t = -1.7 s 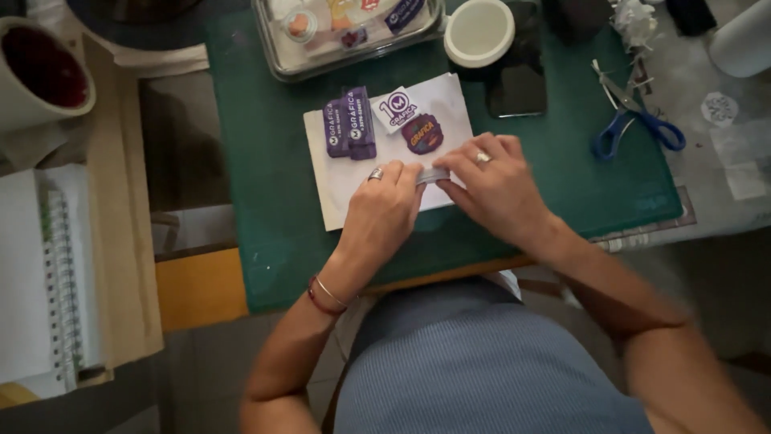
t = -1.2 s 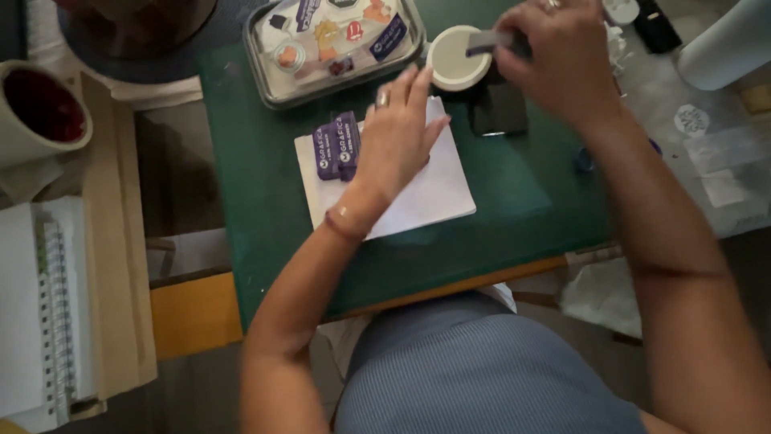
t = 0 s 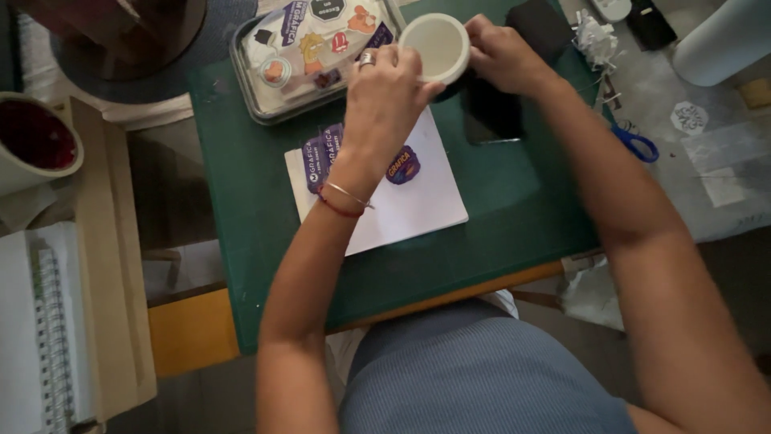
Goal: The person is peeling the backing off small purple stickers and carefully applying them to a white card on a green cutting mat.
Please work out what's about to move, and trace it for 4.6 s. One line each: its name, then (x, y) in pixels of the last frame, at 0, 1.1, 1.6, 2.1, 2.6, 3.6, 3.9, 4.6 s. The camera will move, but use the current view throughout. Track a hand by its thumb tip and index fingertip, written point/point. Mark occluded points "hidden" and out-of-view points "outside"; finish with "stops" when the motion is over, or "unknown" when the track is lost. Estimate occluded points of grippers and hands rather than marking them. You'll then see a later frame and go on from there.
small stack of pink-purple stickers: hidden hidden hidden hidden (458, 34) (447, 127) (478, 162) (478, 157)
dark jar with white lid: (434, 49) (453, 69) (456, 69) (455, 66) (459, 58) stops
left hand: (442, 85)/(412, 65) (453, 95)/(441, 80) (452, 93)/(443, 76) (453, 85)/(441, 72) (444, 83)/(442, 61) (321, 137)/(297, 122) (317, 143)/(305, 138) (321, 142)/(314, 144)
right hand: (461, 49)/(459, 40) (450, 73)/(450, 62) (445, 69)/(453, 65) (444, 61)/(450, 56) (498, 41)/(480, 13) (455, 138)/(462, 137) (488, 168)/(487, 168) (488, 94)/(536, 30)

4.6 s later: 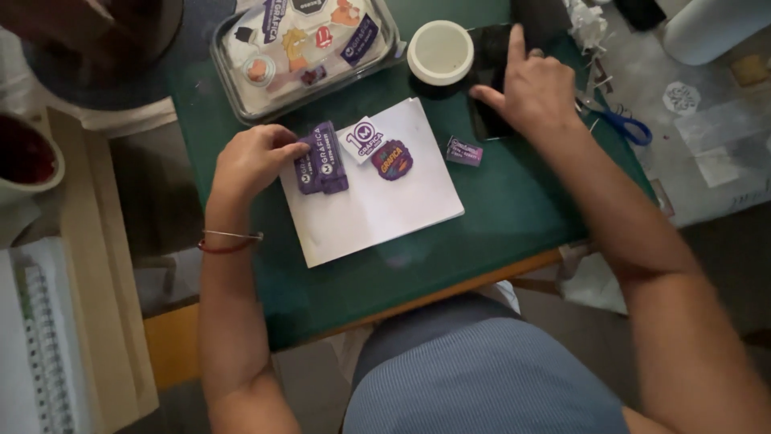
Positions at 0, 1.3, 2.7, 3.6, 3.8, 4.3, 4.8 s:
stack of purple GRAFICA stickers: (329, 157) (339, 161) (337, 164) (337, 151) (333, 148) (335, 143) (365, 158)
left hand: (306, 146)/(299, 147) (348, 193)/(343, 104) (350, 191)/(343, 113) (353, 174)/(341, 91) (349, 172)/(337, 90) (353, 172)/(339, 81) (381, 187)/(378, 94)
right hand: (472, 91)/(518, 25) (538, 119)/(516, 75) (538, 123)/(525, 65) (559, 120)/(558, 61) (553, 126)/(548, 67) (537, 129)/(532, 73) (536, 130)/(533, 70)

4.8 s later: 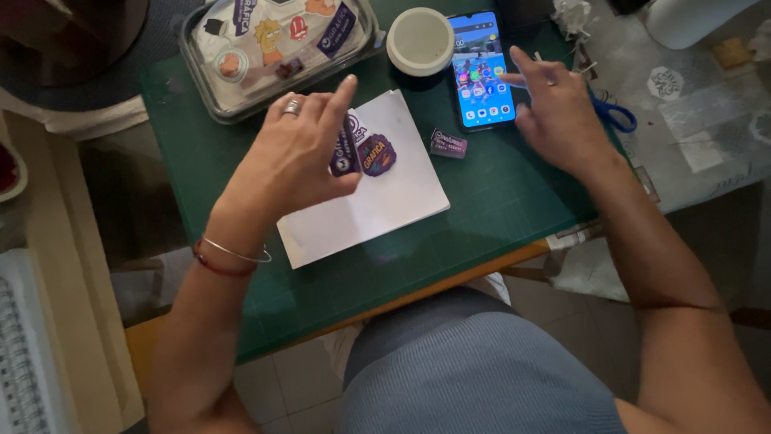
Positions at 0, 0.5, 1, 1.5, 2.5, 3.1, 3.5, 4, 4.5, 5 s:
stack of purple GRAFICA stickers: (343, 149) (360, 159) (370, 170) (369, 170) (368, 171) (405, 176) (468, 164) (461, 190) (443, 164) (440, 161)
left hand: (363, 178)/(354, 81) (373, 186)/(371, 92) (386, 198)/(382, 107) (384, 198)/(380, 109) (384, 198)/(380, 111) (416, 202)/(431, 97) (452, 209)/(502, 166) (455, 209)/(470, 165) (456, 173)/(460, 171) (453, 164)/(455, 159)
right hand: (521, 112)/(516, 49) (517, 117)/(504, 61) (527, 117)/(524, 56) (503, 126)/(491, 68) (515, 94)/(509, 32) (479, 120)/(477, 88) (470, 184)/(464, 179) (463, 201)/(459, 194) (467, 155)/(466, 127) (449, 148)/(445, 154)

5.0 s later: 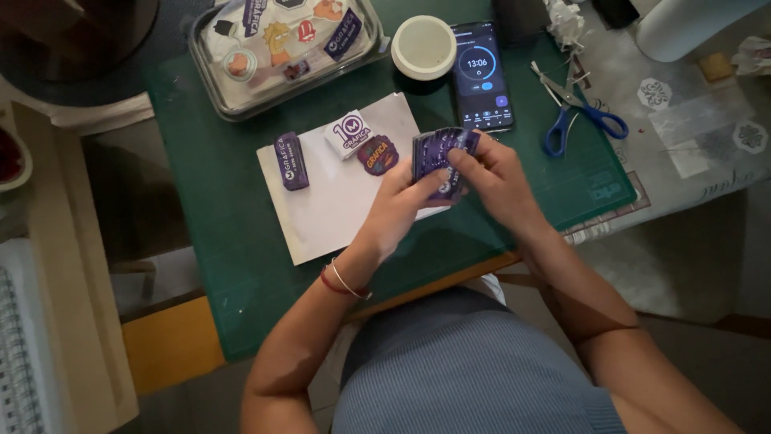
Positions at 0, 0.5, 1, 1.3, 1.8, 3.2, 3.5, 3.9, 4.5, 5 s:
stack of purple GRAFICA stickers: (438, 164) (424, 154) (418, 153) (422, 155) (430, 158) (433, 161) (448, 171) (452, 177) (439, 169) (420, 166)
small bunch of purple GRAFICA stickers: hidden (479, 156) (482, 138) (477, 141) (473, 140) (469, 136) (476, 151) (477, 162) (513, 83) (468, 19)
left hand: (451, 167)/(453, 162) (429, 159)/(430, 149) (430, 161)/(431, 155) (432, 158)/(429, 149) (437, 163)/(437, 153) (441, 161)/(446, 166) (457, 176)/(461, 181) (459, 187)/(465, 191) (448, 177)/(458, 166) (431, 165)/(437, 162)
right hand: (448, 151)/(443, 157) (467, 145)/(457, 154) (478, 127)/(469, 117) (450, 149)/(457, 100) (450, 140)/(449, 142) (478, 121)/(454, 111) (512, 121)/(446, 132) (486, 130)/(445, 159) (505, 84)/(480, 89) (473, 22)/(482, 22)

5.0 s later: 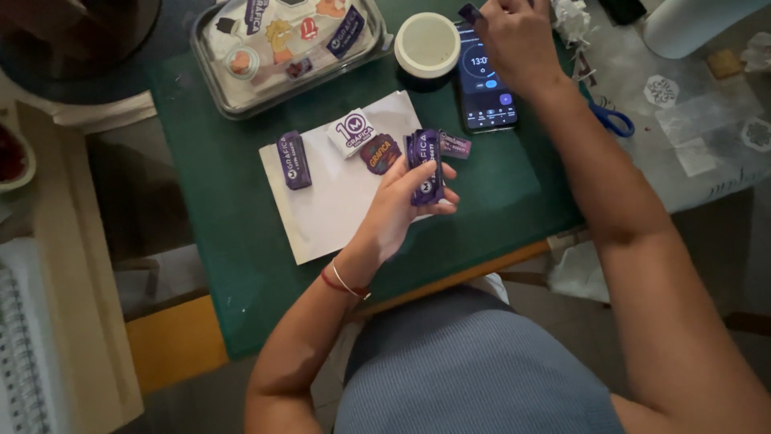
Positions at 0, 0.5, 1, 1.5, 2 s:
small bunch of purple GRAFICA stickers: (472, 16) (502, 16) (526, 43) stops
right hand: (477, 19)/(486, 19) (501, 27)/(510, 19) (528, 52)/(528, 65) (526, 54)/(521, 65) (525, 55)/(519, 66)

